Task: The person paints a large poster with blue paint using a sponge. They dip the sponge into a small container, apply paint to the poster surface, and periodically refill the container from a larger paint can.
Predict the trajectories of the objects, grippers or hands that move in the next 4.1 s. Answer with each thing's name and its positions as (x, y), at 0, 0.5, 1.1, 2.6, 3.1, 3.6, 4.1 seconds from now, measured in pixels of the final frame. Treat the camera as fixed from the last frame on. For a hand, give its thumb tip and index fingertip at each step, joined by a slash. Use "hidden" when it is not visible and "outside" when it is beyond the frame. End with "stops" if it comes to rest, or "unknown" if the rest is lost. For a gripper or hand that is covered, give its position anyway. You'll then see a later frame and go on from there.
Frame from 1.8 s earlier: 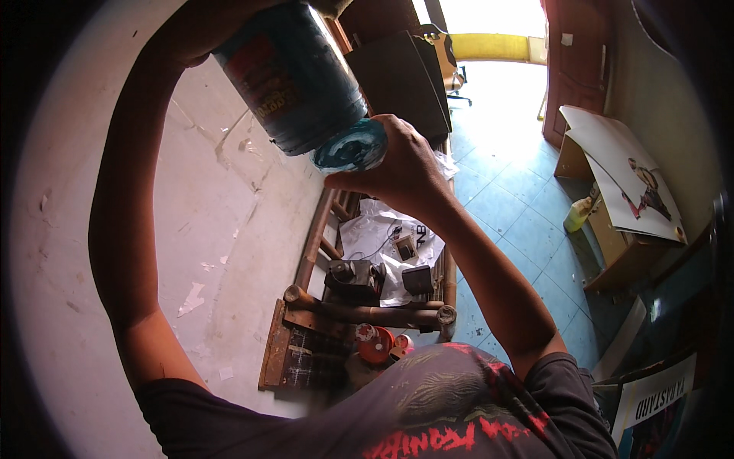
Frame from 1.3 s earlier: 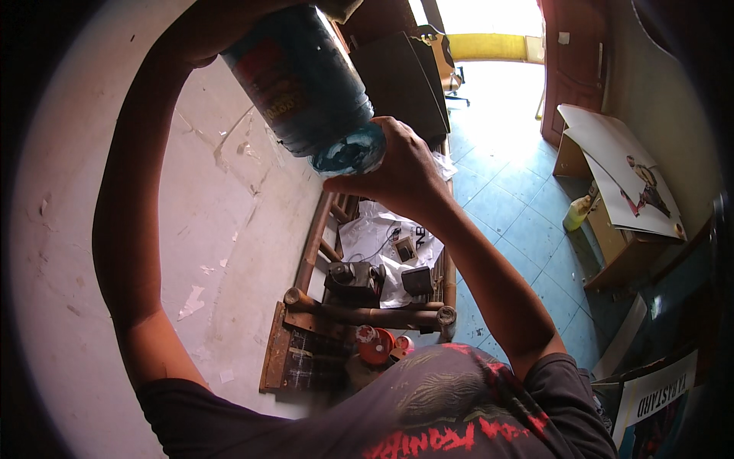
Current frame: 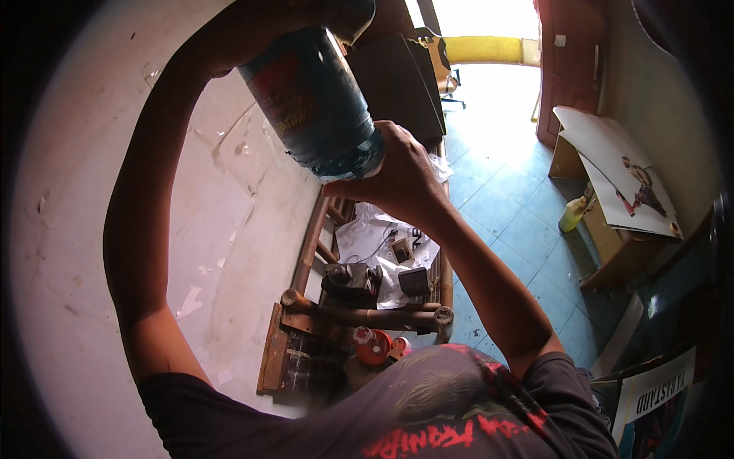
large blue paint can: (310, 98) (308, 104) (310, 99) (285, 115) (284, 120) (293, 115) (295, 113)
small paint-smeared plastic cup: (354, 161) (357, 160) (355, 159) (342, 168) (340, 167) (349, 166) (357, 164)
blue-stained yellow sponge: (350, 17) (338, 17) (333, 14) (296, 26) (289, 28) (308, 23) (304, 19)
left hand: (329, 14)/(332, 23) (330, 13)/(331, 29) (325, 15)/(327, 26) (301, 20)/(293, 31) (285, 26)/(294, 35) (299, 23)/(310, 31) (295, 21)/(304, 28)
right hand: (330, 194)/(368, 132) (332, 191)/(370, 131) (332, 196)/(371, 134) (326, 210)/(365, 141) (324, 208)/(374, 125) (332, 209)/(370, 129) (339, 203)/(376, 132)

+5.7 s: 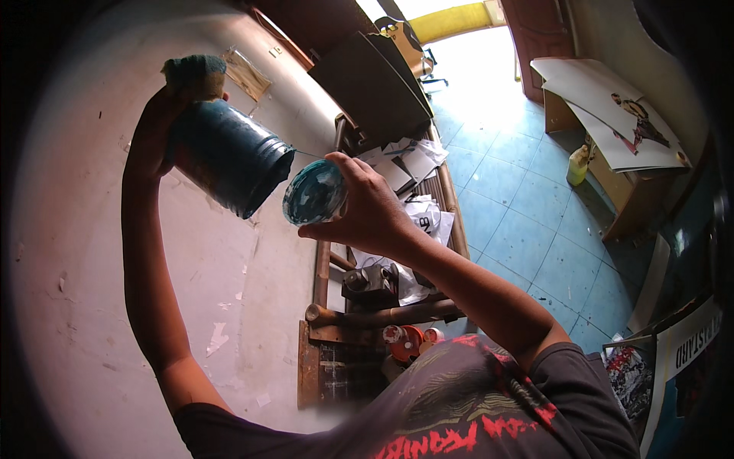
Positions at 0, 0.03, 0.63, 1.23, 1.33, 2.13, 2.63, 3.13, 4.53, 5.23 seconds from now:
large blue paint can: (231, 157) (231, 159) (241, 161) (259, 169) (260, 166) (273, 183) (281, 190) (304, 207) (320, 253) (344, 298)
small paint-smeared plastic cup: (315, 193) (316, 195) (317, 188) (325, 196) (324, 197) (334, 197) (338, 201) (348, 196) (347, 215) (377, 239)
blue-stained yellow sponge: (195, 76) (195, 77) (207, 82) (229, 95) (226, 94) (229, 126) (233, 157) (263, 197) (279, 245) (318, 284)
left hand: (182, 86)/(210, 77) (182, 86)/(210, 78) (201, 92)/(225, 85) (222, 103)/(236, 98) (228, 109)/(238, 103) (219, 133)/(243, 129) (228, 164)/(248, 158) (258, 204)/(276, 191) (275, 252)/(290, 242) (326, 293)/(336, 279)
right hand: (305, 233)/(330, 156) (306, 234)/(331, 158) (310, 228)/(335, 152) (315, 235)/(335, 162) (315, 236)/(333, 163) (326, 234)/(338, 166) (332, 239)/(348, 168) (344, 232)/(360, 162) (353, 241)/(358, 185) (392, 266)/(391, 211)

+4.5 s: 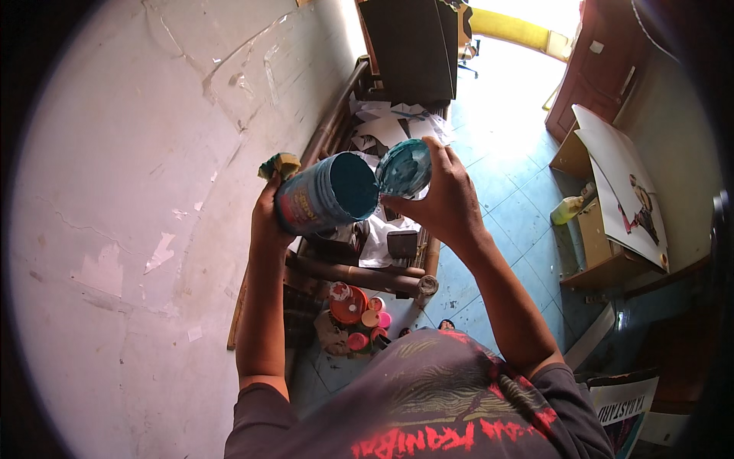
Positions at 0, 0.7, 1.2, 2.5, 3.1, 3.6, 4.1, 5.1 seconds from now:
large blue paint can: (327, 193) (327, 250) (330, 288) (378, 375) (378, 369) (386, 350) (384, 345) (397, 332)
small paint-smeared plastic cup: (405, 169) (413, 206) (414, 251) (429, 283) stops
blue-stained yellow sponge: (280, 166) (307, 227) (323, 262) (360, 358) (363, 353) (374, 337) (373, 333) (374, 385)
left hand: (273, 173)/(295, 167) (310, 239)/(329, 227) (317, 278)/(334, 268) (362, 366)/(366, 362) (365, 360)/(369, 357) (373, 345)/(379, 342) (372, 341)/(378, 336) (374, 385)/(379, 384)
right hand: (389, 198)/(424, 140) (409, 239)/(431, 181) (413, 286)/(430, 233) (427, 301)/(438, 275) (428, 307)/(438, 282) (444, 327)/(450, 310) (428, 338)/(425, 323) (407, 350)/(400, 324)

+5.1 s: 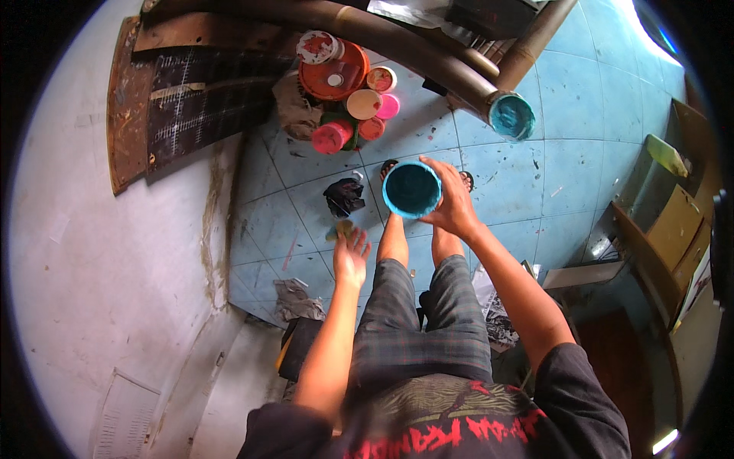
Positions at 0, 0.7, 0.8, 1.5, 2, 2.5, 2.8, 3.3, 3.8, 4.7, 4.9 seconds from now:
large blue paint can: (412, 189) (354, 105) stops
blue-stained yellow sponge: (341, 231) (367, 267) (367, 268) (368, 256) (395, 253) hidden hidden hidden hidden hidden hidden
left hand: (340, 233)/(349, 227) (372, 272)/(374, 269) (372, 272)/(373, 268) (371, 263)/(374, 258) (402, 269)/(404, 254) unknown
right hand: (414, 211)/(421, 159) (357, 122)/(365, 88) (360, 123)/(367, 89) (394, 145)/(399, 112) (426, 280)/(433, 261) outside/(643, 450) unknown

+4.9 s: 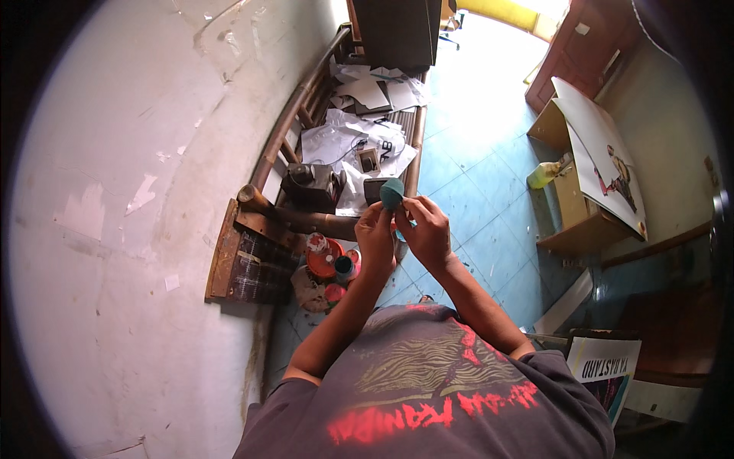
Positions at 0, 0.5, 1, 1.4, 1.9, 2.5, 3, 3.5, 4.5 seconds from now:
small paint-smeared plastic cup: (400, 234) (400, 234) (400, 234) (400, 234) (400, 234) (400, 234) (400, 234) (405, 234) (504, 390)
blue-stained yellow sponge: (391, 193) (375, 193) (381, 198) (392, 198) (408, 202) (475, 220) (509, 307) (488, 340) outside
left hand: (390, 206)/(392, 201) (377, 206)/(379, 198) (377, 208)/(389, 199) (390, 215)/(394, 206) (406, 217)/(404, 208) (458, 247)/(450, 239) (406, 256)/(390, 227) (404, 251)/(396, 225) (480, 386)/(516, 370)
right hand: (398, 212)/(402, 200) (390, 213)/(390, 198) (389, 212)/(393, 201) (401, 212)/(397, 205) (416, 214)/(411, 208) (481, 228)/(480, 225) (510, 312)/(512, 311) (486, 341)/(488, 343) outside

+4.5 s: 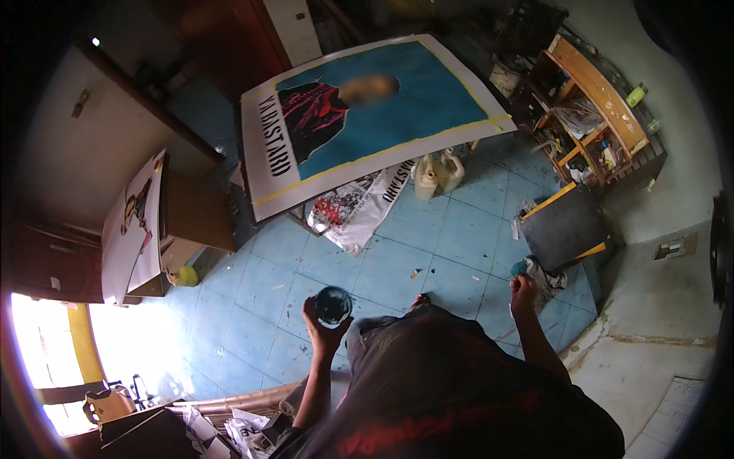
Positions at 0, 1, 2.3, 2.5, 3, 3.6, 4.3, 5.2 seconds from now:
small paint-smeared plastic cup: (331, 306) (474, 98) (461, 77) (454, 79) (427, 111) (404, 174) (470, 81) (513, 46)
blue-stained yellow sponge: (518, 270) (518, 131) (459, 88) (460, 80) (454, 80) (405, 97) (537, 81) (552, 53)
left hand: (348, 320)/(309, 299) (478, 146)/(454, 105) (472, 110)/(433, 89) (466, 113)/(428, 90) (443, 144)/(402, 129) (428, 202)/(382, 205) (477, 117)/(444, 90) (522, 71)/(494, 56)
right hand: (512, 280)/(514, 276) (518, 141)/(517, 138) (468, 88)/(463, 81) (469, 80)/(467, 79) (460, 81)/(459, 80) (410, 95)/(409, 95) (542, 86)/(534, 86) (557, 56)/(552, 56)

